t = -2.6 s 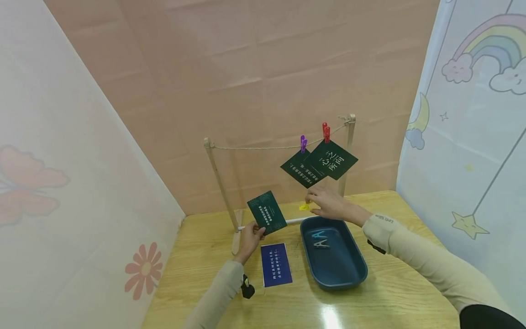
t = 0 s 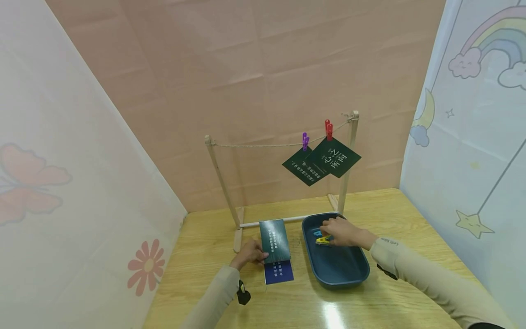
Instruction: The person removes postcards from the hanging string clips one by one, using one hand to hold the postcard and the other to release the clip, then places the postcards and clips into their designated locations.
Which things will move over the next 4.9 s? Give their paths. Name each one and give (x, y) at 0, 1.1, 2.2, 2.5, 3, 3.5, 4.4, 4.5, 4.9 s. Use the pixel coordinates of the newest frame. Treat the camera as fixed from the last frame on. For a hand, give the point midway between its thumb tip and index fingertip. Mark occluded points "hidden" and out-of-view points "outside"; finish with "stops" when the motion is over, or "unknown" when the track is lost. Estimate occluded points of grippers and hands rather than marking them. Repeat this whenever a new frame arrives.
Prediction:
green postcard with two lines of small text: (275, 241) (275, 256) (277, 260) stops
yellow clothespin: (323, 240) (324, 248) stops
left hand: (270, 260) (267, 273) (269, 275) (269, 275) (268, 277) (268, 273) (280, 249) (281, 246) (282, 240)
right hand: (332, 244) (333, 254) (332, 255) (332, 256) (331, 255) (330, 254) (328, 241) (328, 238) (326, 232)

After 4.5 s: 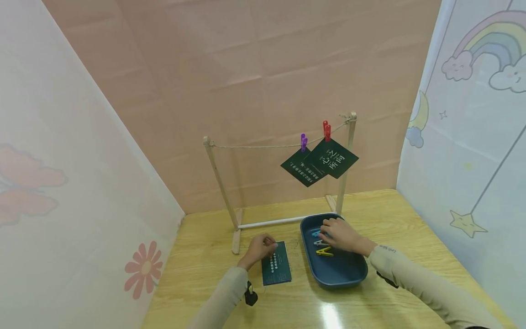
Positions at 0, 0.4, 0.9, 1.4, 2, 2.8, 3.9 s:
left hand: (280, 247) (281, 241) (285, 234) (290, 228) (292, 223) (301, 213) (303, 203)
right hand: (326, 238) (324, 232) (323, 220) (321, 205) (321, 187) (316, 168) (305, 134)

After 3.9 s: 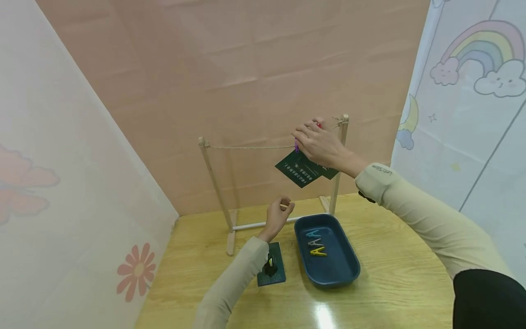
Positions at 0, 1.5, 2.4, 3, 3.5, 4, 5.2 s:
left hand: (297, 204) (303, 190) (302, 186) (298, 185) stops

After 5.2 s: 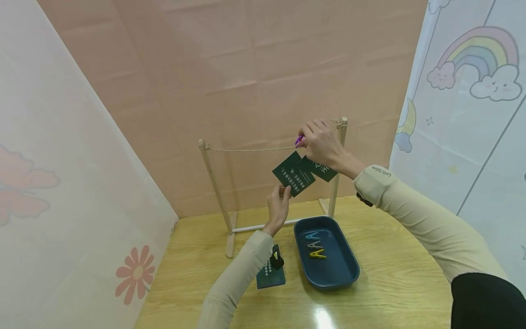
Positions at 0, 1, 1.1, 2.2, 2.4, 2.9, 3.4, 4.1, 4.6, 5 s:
green postcard with long lines of text: (293, 175) (290, 179) (290, 179) (282, 190) (279, 193) (270, 204) (264, 215) (263, 228) (265, 237) (265, 244)
purple clothespin: (299, 141) (299, 152) (298, 154) (297, 170) (298, 173) (300, 186) (305, 197) (312, 216) (313, 229) (314, 236)
left hand: (294, 187) (291, 192) (291, 192) (282, 204) (279, 206) (270, 216) (263, 227) (259, 239) (258, 248) (259, 254)
right hand: (306, 138) (302, 155) (302, 156) (302, 170) (302, 174) (305, 185) (311, 197) (317, 220) (319, 233) (320, 241)

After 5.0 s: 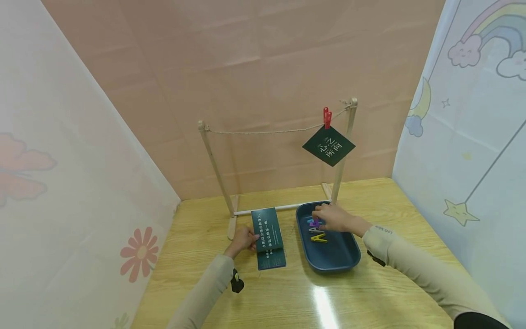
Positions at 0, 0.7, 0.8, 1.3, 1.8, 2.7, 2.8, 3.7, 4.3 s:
green postcard with long lines of text: (267, 230) (269, 242) (269, 243) (270, 247) stops
purple clothespin: (317, 224) (318, 233) (318, 234) (320, 241) (319, 245) stops
left hand: (260, 240) (261, 255) (261, 255) (262, 257) (262, 258) (262, 259) (262, 258) (262, 242) (265, 251)
right hand: (323, 229) (325, 237) (326, 239) (328, 246) (327, 250) (328, 252) (328, 252) (325, 248) (325, 244)

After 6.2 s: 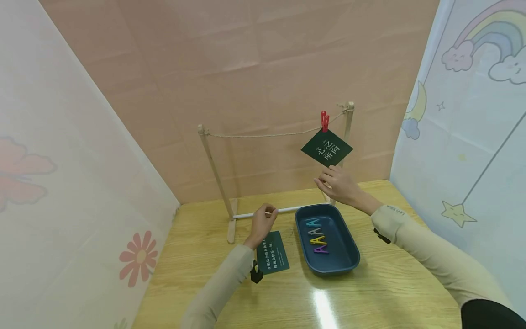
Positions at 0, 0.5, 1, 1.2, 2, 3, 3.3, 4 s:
left hand: (281, 211) (288, 208) (291, 204) (294, 202) (299, 201) (313, 187) (321, 180) (326, 167)
right hand: (322, 183) (328, 162) (330, 141) (329, 134) (326, 109) stops

